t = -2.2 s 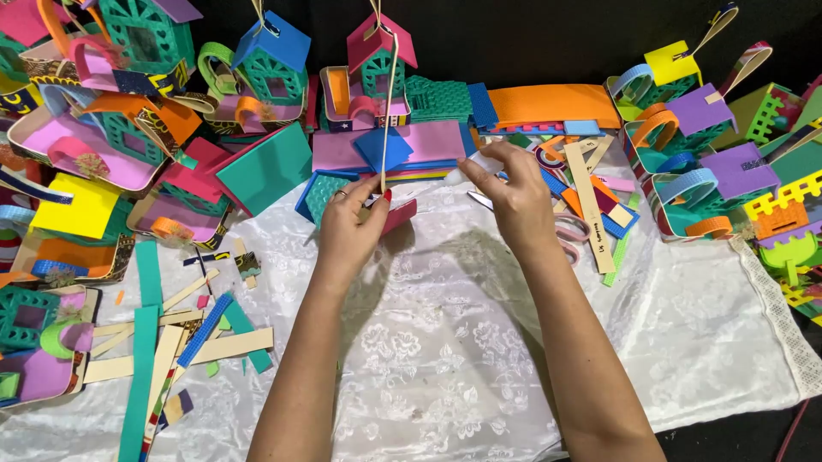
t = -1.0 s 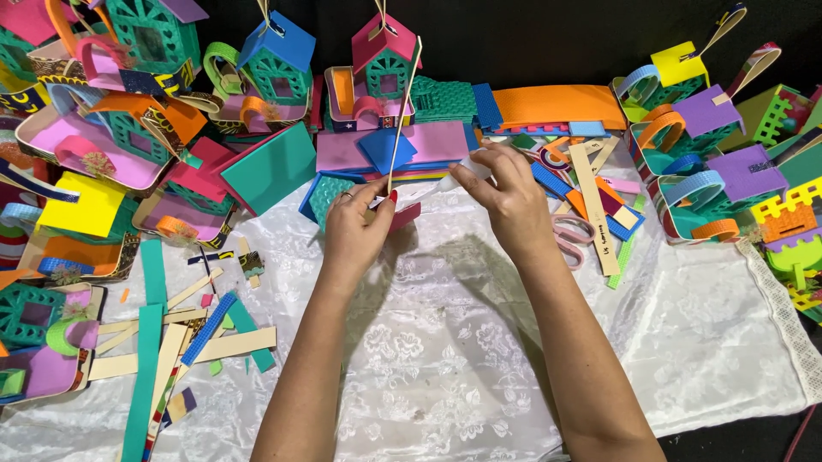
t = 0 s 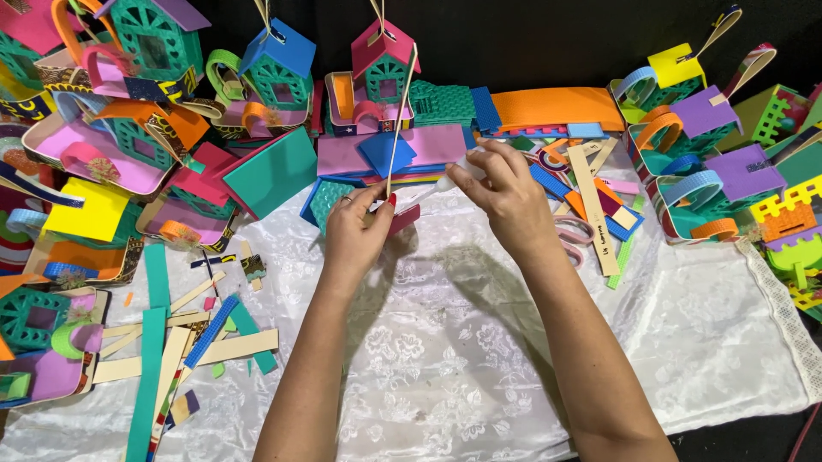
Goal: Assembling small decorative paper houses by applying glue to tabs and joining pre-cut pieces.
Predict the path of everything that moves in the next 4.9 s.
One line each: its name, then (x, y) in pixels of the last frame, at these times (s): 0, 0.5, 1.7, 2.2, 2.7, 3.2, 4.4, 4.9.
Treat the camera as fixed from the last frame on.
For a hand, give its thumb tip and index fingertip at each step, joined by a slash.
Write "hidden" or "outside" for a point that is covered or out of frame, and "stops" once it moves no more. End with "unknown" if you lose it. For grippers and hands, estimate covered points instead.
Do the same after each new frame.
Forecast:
small white glue bottle: (464, 172) (461, 173) (475, 171) (484, 166) (481, 167) (461, 172) (441, 175) (449, 171)
right hand: (481, 167)/(451, 169) (480, 167)/(449, 168) (491, 163)/(468, 163) (501, 163)/(478, 160) (496, 162)/(474, 162) (469, 164)/(456, 166) (444, 168)/(443, 171) (451, 168)/(448, 166)

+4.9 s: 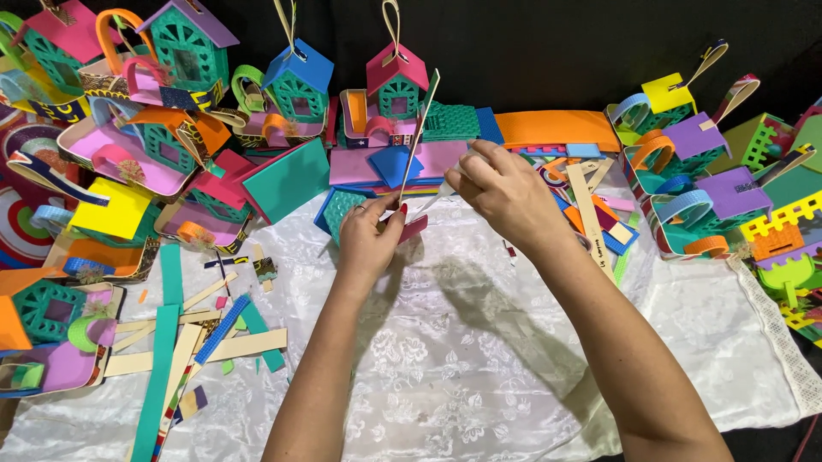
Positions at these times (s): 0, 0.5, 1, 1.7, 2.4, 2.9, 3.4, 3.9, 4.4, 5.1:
small white glue bottle: (459, 181) (453, 182) (449, 182) (451, 182) (469, 180) (477, 178) (480, 179) (478, 178) (511, 178) (501, 182)
long multicolored patterned strip: (417, 137) (416, 137) (415, 138) (412, 137) (414, 138) (414, 139) (416, 139) (415, 139) (425, 139) (450, 159)
right hand: (460, 178)/(457, 176) (457, 175)/(457, 174) (451, 177)/(452, 178) (450, 177)/(452, 179) (476, 175)/(470, 175) (495, 175)/(477, 171) (501, 172)/(479, 169) (497, 171)/(476, 170) (503, 192)/(507, 171) (498, 192)/(513, 170)

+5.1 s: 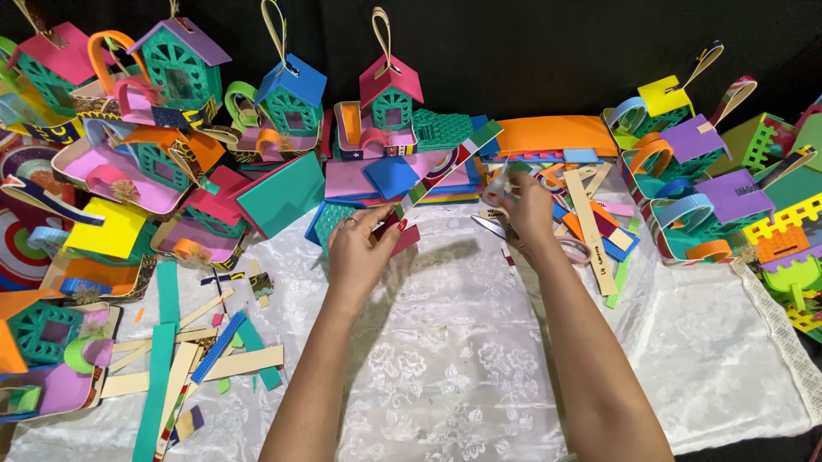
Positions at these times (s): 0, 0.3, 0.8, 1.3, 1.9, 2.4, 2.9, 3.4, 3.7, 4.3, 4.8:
long multicolored patterned strip: (443, 171) (440, 172) (447, 200) (442, 203) (446, 203) stops
left hand: (397, 228)/(391, 206) (394, 229)/(389, 207) (389, 244)/(395, 209) (387, 236)/(396, 211) (387, 238)/(404, 220) (385, 237)/(409, 221) (384, 237)/(409, 223) (385, 237)/(410, 223) (386, 239)/(410, 228) (395, 244)/(416, 226) (398, 248)/(415, 212)
right hand: (494, 201)/(508, 179) (419, 233)/(427, 208) (410, 238)/(410, 231) (410, 237)/(409, 231) (414, 233)/(413, 230) stops

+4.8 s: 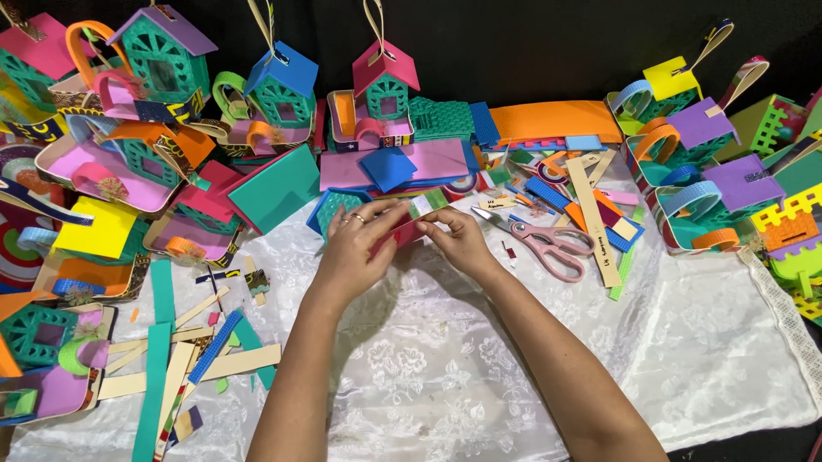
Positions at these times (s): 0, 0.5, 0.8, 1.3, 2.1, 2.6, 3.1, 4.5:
small teal house with blue roof and red base: (355, 216) (365, 208) (369, 206) (371, 201) (376, 214) (374, 227) (390, 238) (391, 223)
long multicolored patterned strip: (446, 194) (451, 191) (450, 194) (446, 197) (433, 248) (422, 285) (388, 331) (361, 317)
left hand: (393, 244)/(410, 207) (389, 230)/(392, 201) (390, 228)/(405, 210) (392, 227)/(404, 203) (381, 244)/(348, 221) (374, 244)/(314, 200) (367, 257)/(318, 196) (358, 268)/(342, 222)
right hand: (414, 226)/(415, 225) (427, 218)/(433, 211) (419, 217)/(419, 204) (428, 215)/(442, 178) (431, 253)/(430, 250) (410, 285)/(411, 266) (420, 251)/(426, 227) (383, 276)/(380, 264)

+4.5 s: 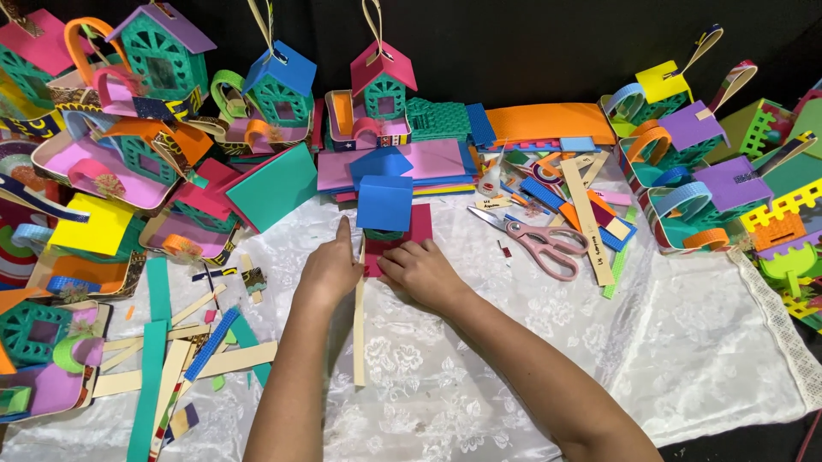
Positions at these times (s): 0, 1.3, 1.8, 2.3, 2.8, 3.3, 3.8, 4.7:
small teal house with blue roof and red base: (390, 221) (384, 190) (384, 179) (387, 180) (385, 191) (383, 193) (384, 195) (391, 212)
long multicolored patterned strip: (360, 314) (412, 239) (428, 203) (404, 203) (389, 233) (419, 246) (421, 228) (389, 176)
left hand: (357, 266)/(341, 220) (377, 235)/(382, 206) (383, 234)/(381, 206) (351, 224)/(337, 223) (344, 234)/(344, 197) (378, 232)/(381, 205) (372, 232)/(366, 237) (380, 245)/(353, 200)
right hand: (381, 274)/(379, 262) (422, 220)/(415, 215) (436, 216)/(433, 216) (430, 209)/(429, 211) (425, 215)/(415, 218) (423, 216)/(414, 219) (421, 234)/(425, 235) (483, 194)/(496, 183)

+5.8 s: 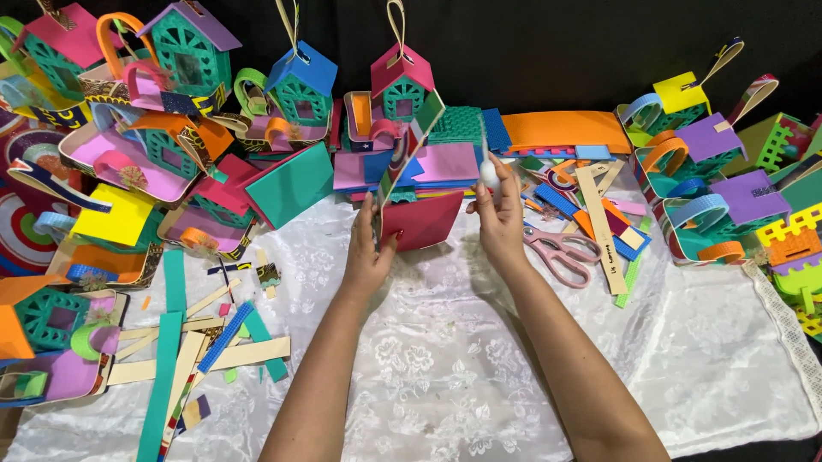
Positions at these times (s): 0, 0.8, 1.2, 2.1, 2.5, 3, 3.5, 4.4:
small white glue bottle: (489, 173) (504, 175) (495, 176) (473, 163) (468, 163) (462, 165) stops
long multicolored patterned strip: (408, 149) (428, 166) (430, 156) stops
left hand: (396, 235)/(369, 196) (395, 242)/(382, 206) stops
right hand: (484, 183)/(491, 157) (503, 181)/(533, 141) (497, 180)/(515, 139) (477, 167)/(488, 119) (477, 166)/(487, 119) (467, 169)/(474, 121) stops

